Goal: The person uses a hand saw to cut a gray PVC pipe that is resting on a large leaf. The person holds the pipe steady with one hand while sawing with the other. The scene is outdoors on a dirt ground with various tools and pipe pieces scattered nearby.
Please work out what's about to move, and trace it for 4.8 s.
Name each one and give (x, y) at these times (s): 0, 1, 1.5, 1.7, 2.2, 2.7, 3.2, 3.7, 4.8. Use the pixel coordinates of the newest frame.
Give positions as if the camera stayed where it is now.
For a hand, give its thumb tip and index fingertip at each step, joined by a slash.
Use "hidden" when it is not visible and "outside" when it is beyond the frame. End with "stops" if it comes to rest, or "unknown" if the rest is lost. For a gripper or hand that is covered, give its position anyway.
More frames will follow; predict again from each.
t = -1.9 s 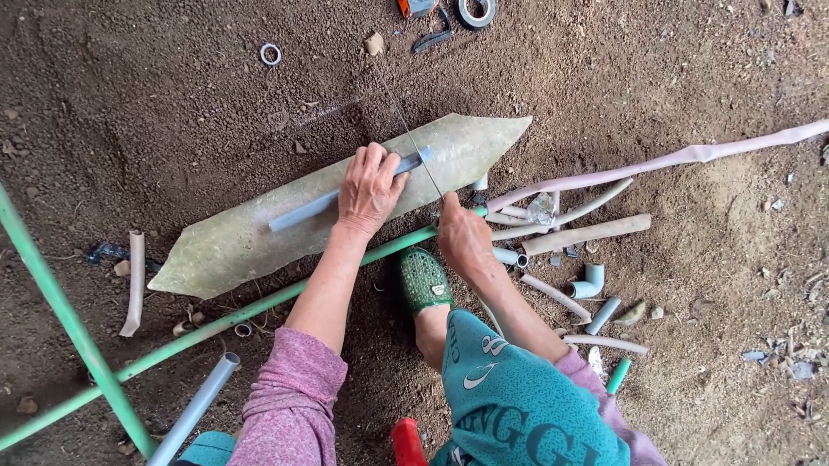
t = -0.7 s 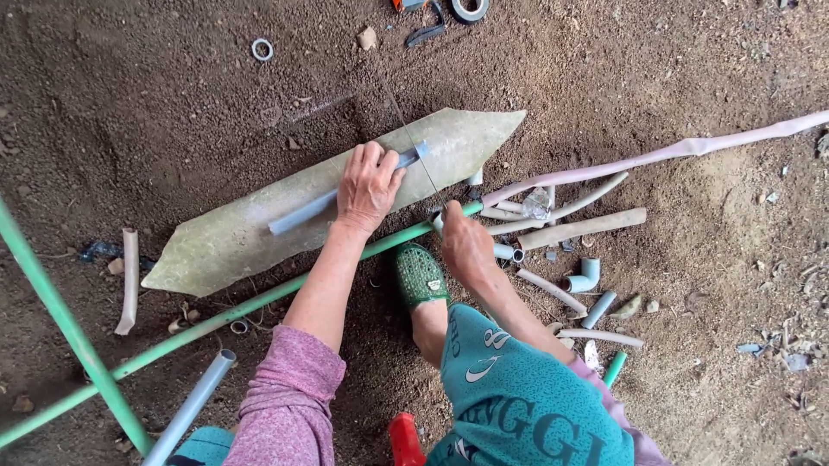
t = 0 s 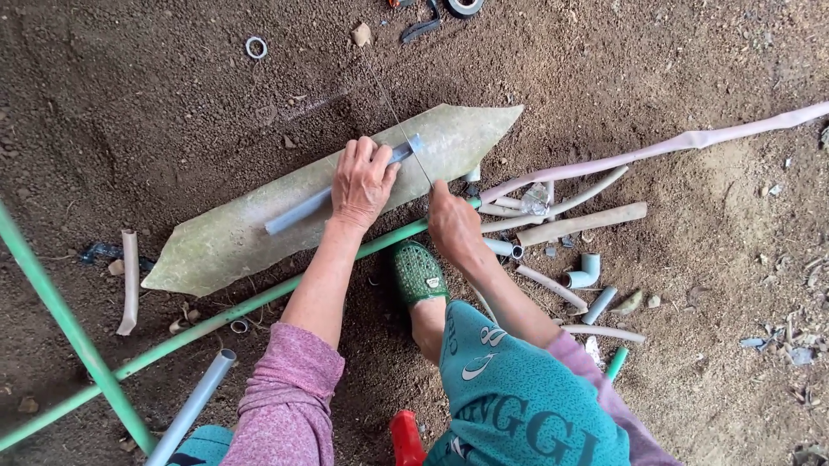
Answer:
short gray PVC pipe: (342, 186) (340, 187) (339, 189) (339, 188) (339, 189) (342, 185) (340, 180) (318, 190) (320, 188)
thin-bladed hand saw: (404, 131) (405, 139) (403, 137) (411, 149) (409, 152) (407, 149) (402, 143) (380, 139) (387, 142)
left hand: (396, 163)/(383, 163) (394, 161)/(382, 161) (394, 164)/(381, 160) (395, 163)/(382, 163) (393, 165)/(380, 162) (396, 159)/(383, 157) (391, 159)/(380, 155) (374, 166)/(359, 164) (380, 170)/(364, 172)
right hand: (435, 201)/(434, 208) (433, 207)/(438, 209) (427, 207)/(435, 207) (432, 224)/(444, 227) (441, 229)/(443, 231) (436, 228)/(437, 227) (434, 227)/(435, 228) (410, 217)/(415, 216) (429, 229)/(425, 229)

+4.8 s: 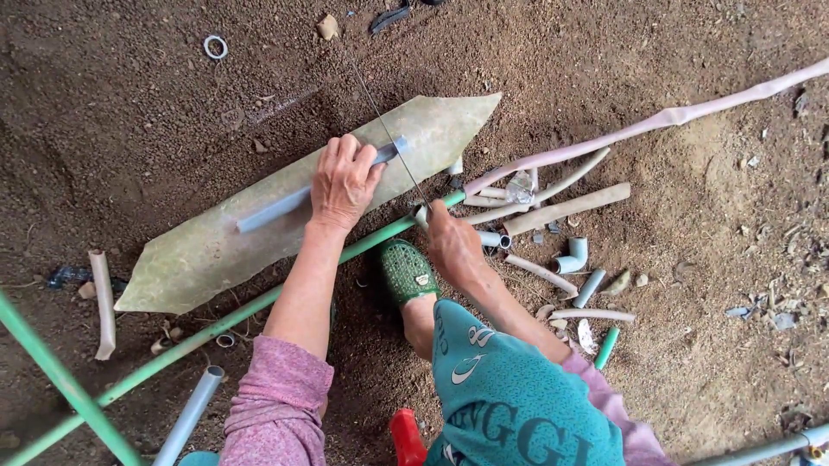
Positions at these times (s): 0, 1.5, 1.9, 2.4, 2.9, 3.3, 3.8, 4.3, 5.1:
thin-bladed hand saw: (387, 133) (386, 129) (385, 132) (385, 135) (392, 138) (383, 133) (389, 142) (386, 142) (391, 155)
right hand: (435, 221)/(431, 221) (429, 209)/(422, 212) (432, 216)/(424, 217) (429, 217)/(423, 220) (435, 224)/(430, 223) (430, 218)/(427, 217) (422, 219)/(426, 219) (417, 215)/(423, 222) (417, 225)/(420, 229)

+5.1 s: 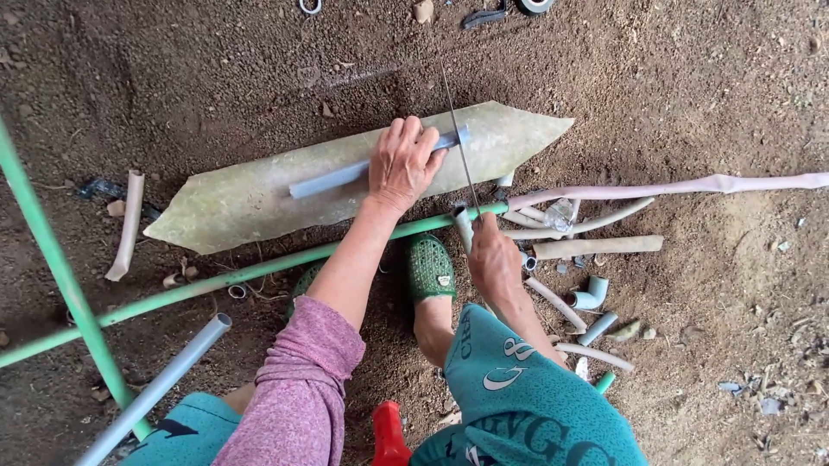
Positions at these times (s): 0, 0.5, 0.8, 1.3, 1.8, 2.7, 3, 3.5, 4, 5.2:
thin-bladed hand saw: (461, 146) (459, 140) (454, 132) (457, 133) (455, 130) (457, 132) (455, 125) (449, 103) (449, 118) (446, 106)
right hand: (470, 221)/(471, 225) (471, 222)/(473, 225) (471, 216)/(474, 216) (469, 218)/(472, 221) (472, 211)/(469, 212) (480, 218)/(478, 218) (475, 211)/(474, 209) (469, 196)/(468, 196) (469, 207)/(471, 208) (464, 193)/(466, 197)

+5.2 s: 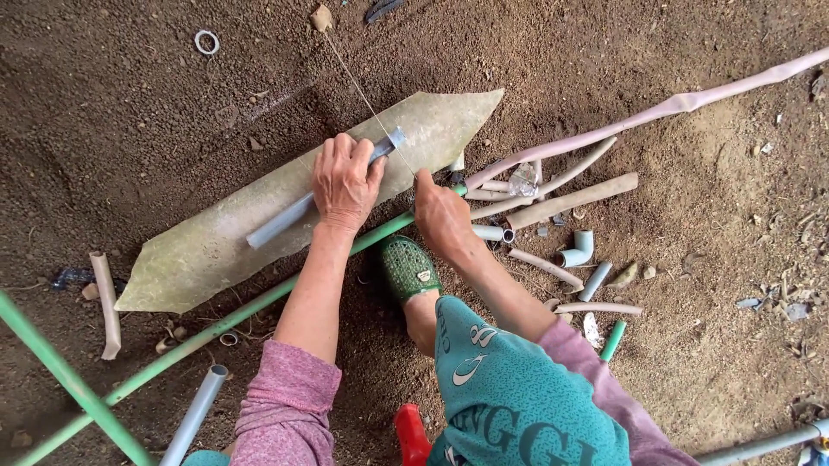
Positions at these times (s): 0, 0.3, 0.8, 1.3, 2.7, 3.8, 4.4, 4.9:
thin-bladed hand saw: (374, 114) (385, 134) (376, 118) (373, 112) (379, 118) (388, 137) (384, 131) (382, 128)
right hand: (417, 194)/(421, 197) (423, 214)/(433, 213) (421, 201)/(423, 203) (420, 199)/(419, 200) (418, 197)/(422, 203) (419, 223)/(433, 221) (419, 208)/(426, 206) (420, 200)/(421, 203)

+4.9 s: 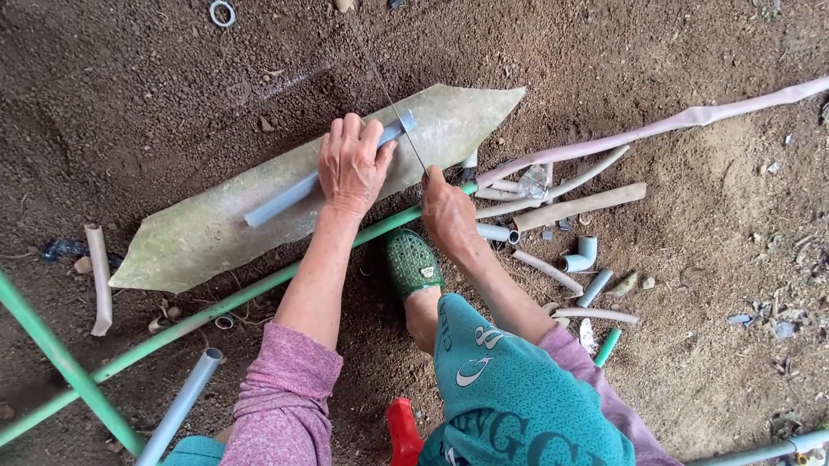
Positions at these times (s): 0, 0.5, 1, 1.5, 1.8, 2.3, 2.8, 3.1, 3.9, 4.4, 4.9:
thin-bladed hand saw: (395, 109) (393, 108) (392, 106) (394, 112) (394, 114) (399, 119) (395, 117) (402, 134) (406, 141) (403, 135) (398, 128)
right hand: (426, 186)/(427, 190) (426, 185)/(425, 188) (428, 185)/(424, 189) (428, 193)/(425, 194) (429, 195)/(428, 196) (428, 199)/(430, 203) (428, 201)/(426, 202) (435, 216)/(433, 216) (442, 222)/(440, 225) (439, 217)/(435, 218) (432, 212)/(432, 212)

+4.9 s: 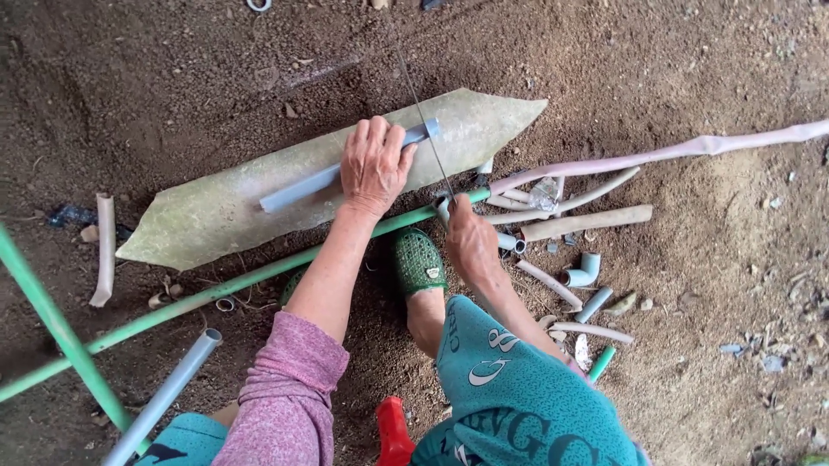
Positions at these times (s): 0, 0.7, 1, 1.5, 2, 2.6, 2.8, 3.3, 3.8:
thin-bladed hand saw: (426, 128) (427, 119) (421, 96) (418, 99) (419, 97) (418, 97) (422, 104) stops
right hand: (450, 215)/(450, 216) (436, 203)/(453, 209) (435, 191)/(446, 193) (434, 193)/(446, 193) (437, 187)/(446, 192) (437, 187)/(446, 192) (439, 197)/(450, 201) stops

